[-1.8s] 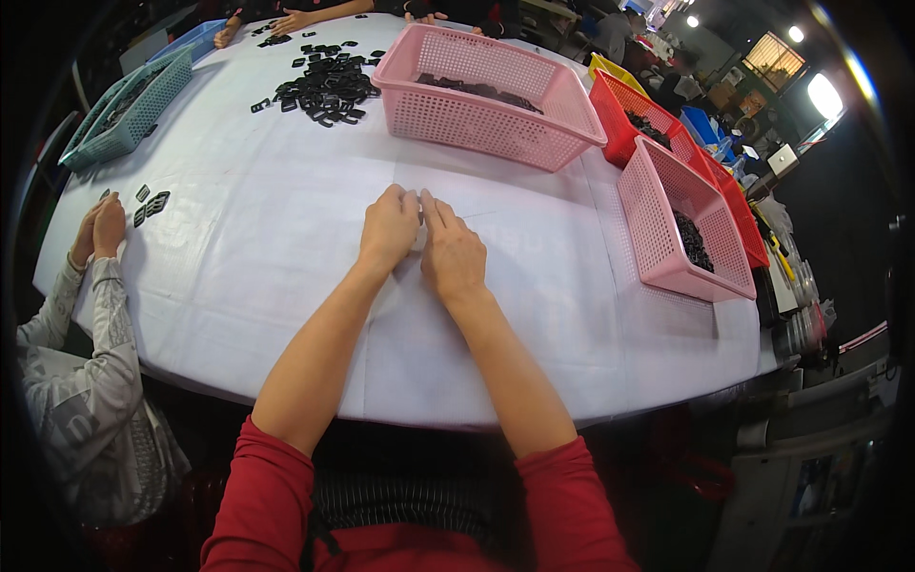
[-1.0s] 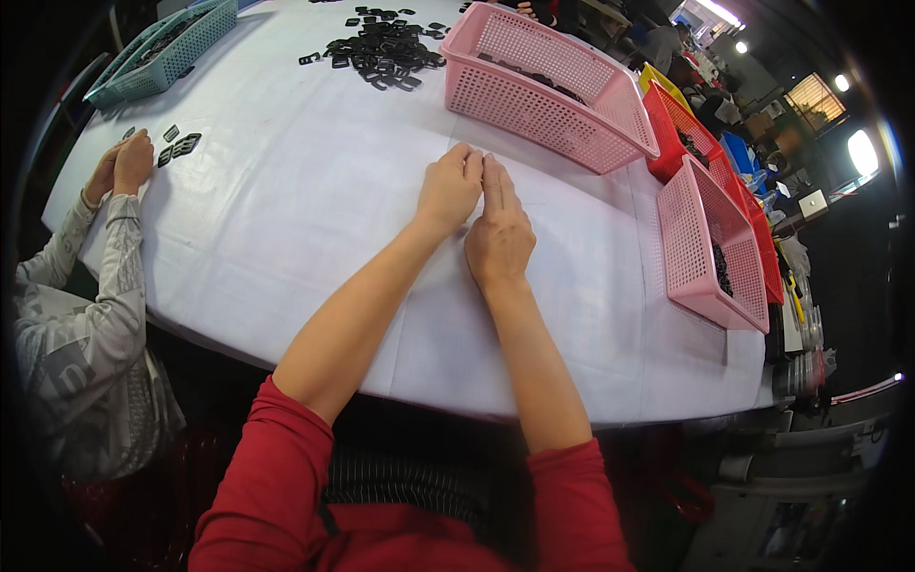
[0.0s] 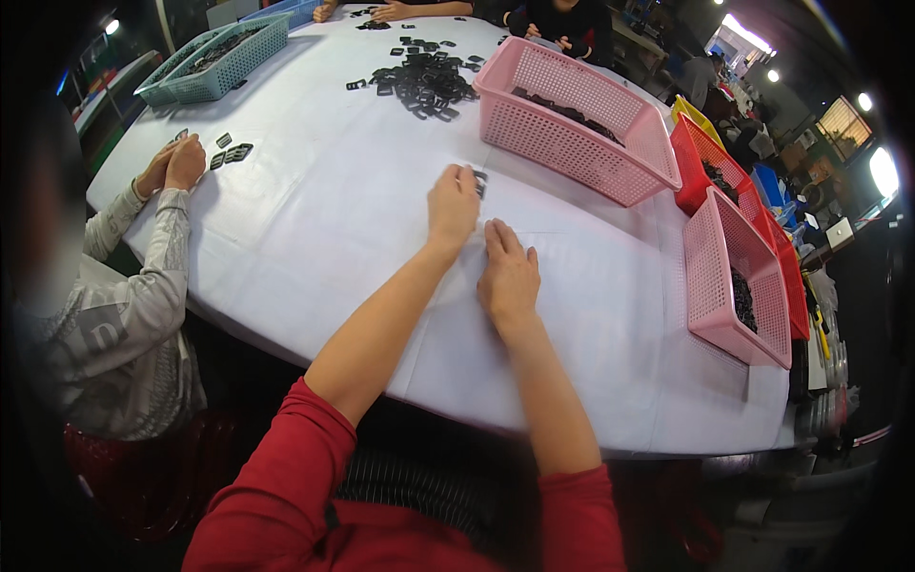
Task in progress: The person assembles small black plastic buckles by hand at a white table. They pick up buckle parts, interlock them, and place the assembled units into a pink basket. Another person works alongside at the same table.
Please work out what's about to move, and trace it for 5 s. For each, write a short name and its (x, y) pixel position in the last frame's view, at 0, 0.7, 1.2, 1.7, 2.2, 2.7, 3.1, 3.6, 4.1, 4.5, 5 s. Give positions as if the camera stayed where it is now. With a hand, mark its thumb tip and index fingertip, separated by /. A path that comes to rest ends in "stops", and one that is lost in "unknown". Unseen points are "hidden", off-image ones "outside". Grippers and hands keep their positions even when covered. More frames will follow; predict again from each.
black plastic buckle: hidden hidden hidden hidden (479, 209) (498, 218) (504, 227) (502, 226) (510, 229) (511, 227) (504, 219)
black plastic buckle: hidden hidden hidden hidden hidden (512, 266) (512, 266) (512, 266) (512, 266) (548, 239) (536, 225)
left hand: (467, 171)/(473, 185) (444, 82)/(438, 73) (442, 110)/(441, 93) (480, 230)/(498, 209) (481, 213)/(490, 185) (484, 211)/(490, 225) (493, 214)/(501, 235) (490, 211)/(499, 234) (500, 225)/(504, 225) stops
right hand: (498, 259)/(494, 221) (494, 254)/(482, 232) (497, 254)/(487, 235) (512, 234)/(509, 216) (486, 229)/(487, 212) (511, 223)/(510, 219) (527, 223)/(523, 219) (518, 227)/(516, 219) (533, 277)/(524, 251) (553, 253)/(562, 245) (541, 234)/(546, 234)

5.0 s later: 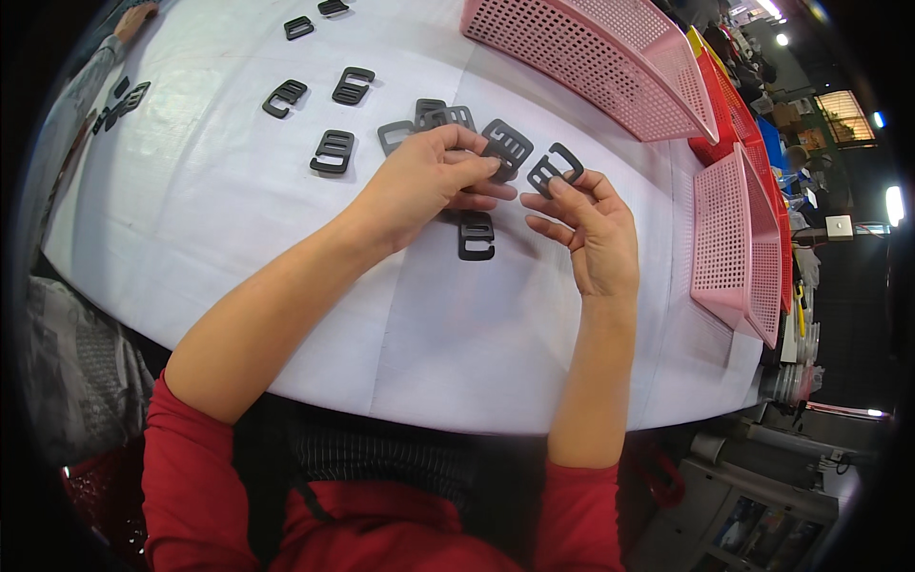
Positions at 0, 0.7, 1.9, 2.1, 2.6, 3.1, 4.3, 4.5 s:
black plastic buckle: (505, 152) (518, 172) (470, 145) (476, 154) (485, 191) (480, 168) hidden hidden
black plastic buckle: (555, 170) (527, 169) (472, 150) (478, 159) (486, 194) (480, 170) hidden hidden
black plastic buckle: (476, 237) (476, 237) (541, 187) (548, 179) (550, 170) (523, 179) hidden hidden
left hand: (497, 159)/(494, 158) (513, 180)/(513, 176) (463, 117)/(484, 117) (465, 123)/(489, 121) (489, 153)/(510, 164) (511, 185)/(511, 164) (555, 62)/(557, 54) (500, 136)/(502, 113)
right hand: (557, 180)/(559, 176) (542, 177)/(541, 170) (554, 185)/(545, 186) (564, 177)/(551, 179) (559, 182)/(553, 169) (545, 200)/(527, 175) (552, 184)/(534, 161) (545, 161)/(535, 149)

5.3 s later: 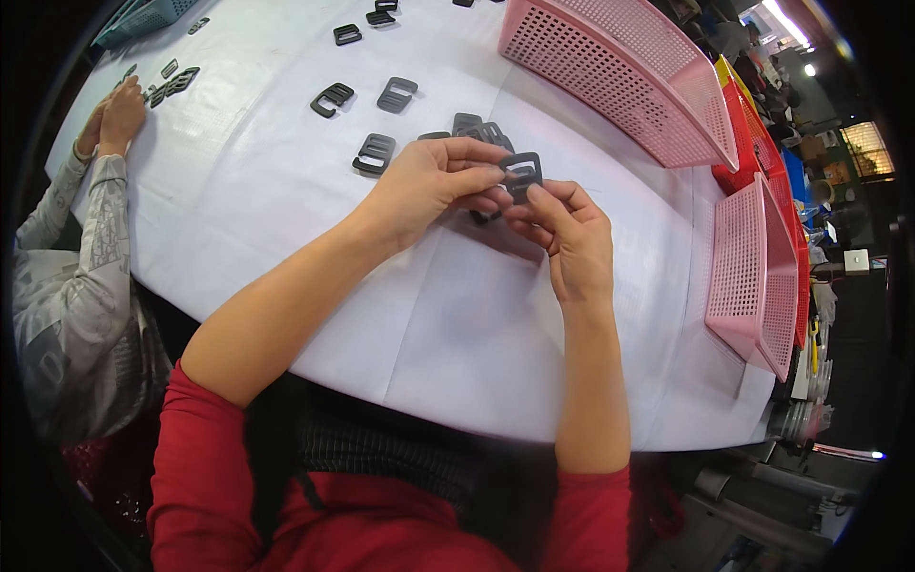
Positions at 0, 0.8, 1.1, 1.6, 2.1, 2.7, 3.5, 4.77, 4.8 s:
black plastic buckle: (522, 176) (479, 155) (516, 204) (521, 205) (521, 220) (501, 191) (444, 117) (467, 166) (468, 165)
black plastic buckle: hidden (556, 193) (534, 230) (534, 226) (546, 228) (520, 189) (484, 128) (504, 177) (505, 176)
black plastic buckle: (492, 203) (492, 203) hidden hidden hidden hidden (480, 184) (548, 195) (551, 192)
left hand: (498, 170)/(505, 162) (487, 157)/(497, 159) (516, 220)/(527, 212) (517, 218)/(529, 213) (527, 198)/(540, 216) (503, 187)/(496, 183) (463, 118)/(465, 113) (485, 164)/(492, 156) (486, 167)/(493, 158)
right hand: (537, 187)/(531, 188) (570, 199)/(566, 184) (550, 203)/(546, 198) (553, 201)/(551, 198) (552, 224)/(550, 207) (562, 197)/(549, 190) (517, 209)/(505, 194) (543, 203)/(554, 192) (543, 204)/(556, 190)

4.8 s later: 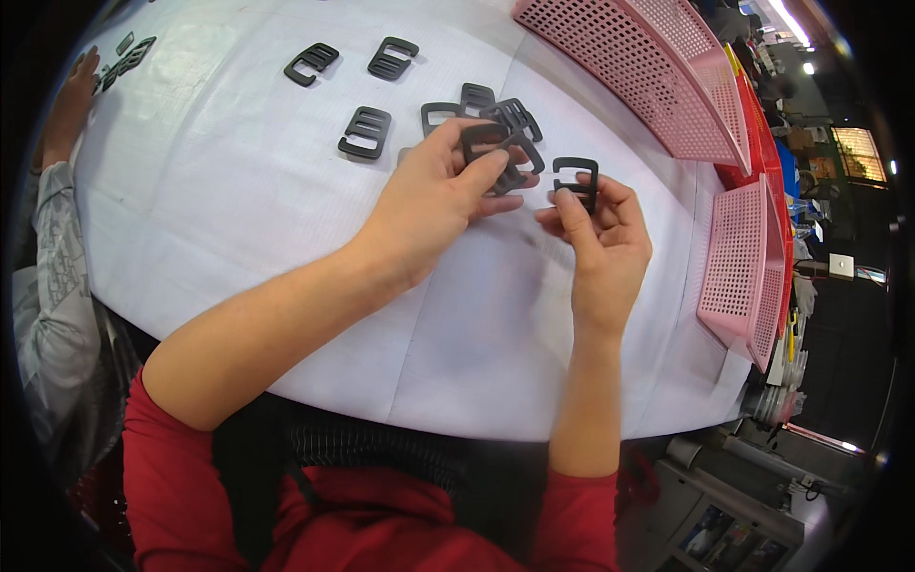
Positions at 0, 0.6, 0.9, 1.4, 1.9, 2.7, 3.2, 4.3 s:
black plastic buckle: (310, 64) (310, 64) (310, 64) (308, 58) (307, 52) (399, 388) (401, 309) (428, 308)
black plastic buckle: (575, 184) (529, 174) (519, 175) hidden hidden hidden hidden hidden
left hand: (504, 151)/(509, 137) (514, 163)/(512, 131) (502, 162)/(502, 134) outside (316, 53)/(301, 49) (364, 361)/(384, 343) (363, 308)/(385, 297) (420, 286)/(425, 243)
right hand: (563, 195)/(576, 178) (576, 202)/(584, 160) (555, 186)/(556, 159) (534, 178)/(533, 159) (535, 171)/(532, 155) (477, 390)/(463, 360) (422, 337)/(426, 323) (588, 448)/(629, 397)

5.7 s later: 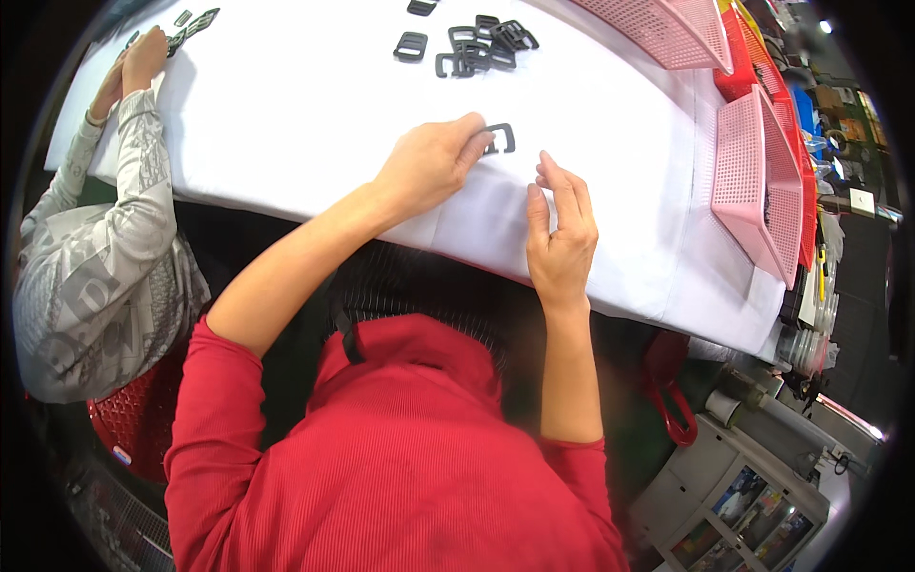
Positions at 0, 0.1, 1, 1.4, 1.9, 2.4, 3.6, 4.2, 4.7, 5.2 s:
black plastic buckle: (495, 139) (496, 150) (488, 132) (486, 138) (497, 122) (537, 149) hidden hidden hidden (543, 103)
black plastic buckle: (410, 47) (410, 47) (410, 47) (410, 47) (410, 47) (446, 60) (474, 72) (490, 87) (488, 72) (537, 84)
left hand: (492, 146)/(477, 139) (493, 147)/(487, 157) (484, 129)/(486, 148) (484, 143)/(496, 143) (474, 118)/(470, 118) (449, 43)/(453, 44) (470, 64)/(482, 76) (489, 80)/(489, 101) (485, 75)/(492, 78) (429, 12)/outside
right hand: (530, 190)/(545, 156) (534, 182)/(550, 147) (523, 137)/(523, 124) (502, 103)/(488, 113) (507, 108)/(501, 120) (539, 112)/(537, 100) (490, 53)/(487, 72) (518, 50)/(495, 72) (500, 56)/(495, 64) (554, 50)/(535, 70)

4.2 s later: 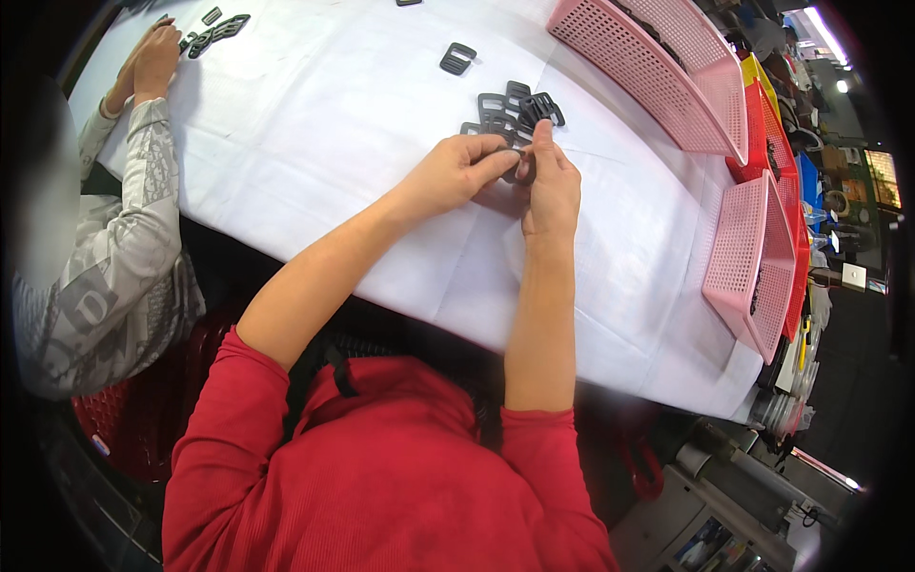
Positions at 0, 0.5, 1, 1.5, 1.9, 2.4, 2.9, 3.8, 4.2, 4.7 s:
black plastic buckle: hidden hidden (560, 184) (570, 182) hidden hidden hidden (704, 62) hidden hidden
black plastic buckle: (512, 164) (513, 148) (559, 166) (574, 174) hidden hidden hidden (706, 61) hidden hidden
black plastic buckle: (457, 59) (457, 59) (461, 61) (532, 139) (541, 155) (538, 151) (540, 148) (706, 61) hidden hidden
black plastic buckle: (545, 110) (545, 110) (545, 110) (545, 110) (545, 110) (545, 110) (545, 110) (537, 112) (535, 142) (561, 141)
left hand: (511, 156)/(507, 176) (508, 149)/(514, 151) (461, 65)/(459, 48) (516, 125)/(517, 142) (532, 158)/(528, 158) (538, 151)/(529, 156) (537, 141)/(529, 148) (546, 114)/(540, 106) (528, 117)/(532, 120) (529, 131)/(536, 125)
right hand: (545, 126)/(518, 145) (527, 132)/(519, 136) (580, 130)/(558, 148) (596, 127)/(568, 138) (548, 126)/(537, 135) (554, 126)/(541, 139) (554, 131)/(543, 139) (733, 36)/(715, 47) (586, 122)/(558, 116) (573, 140)/(571, 135)

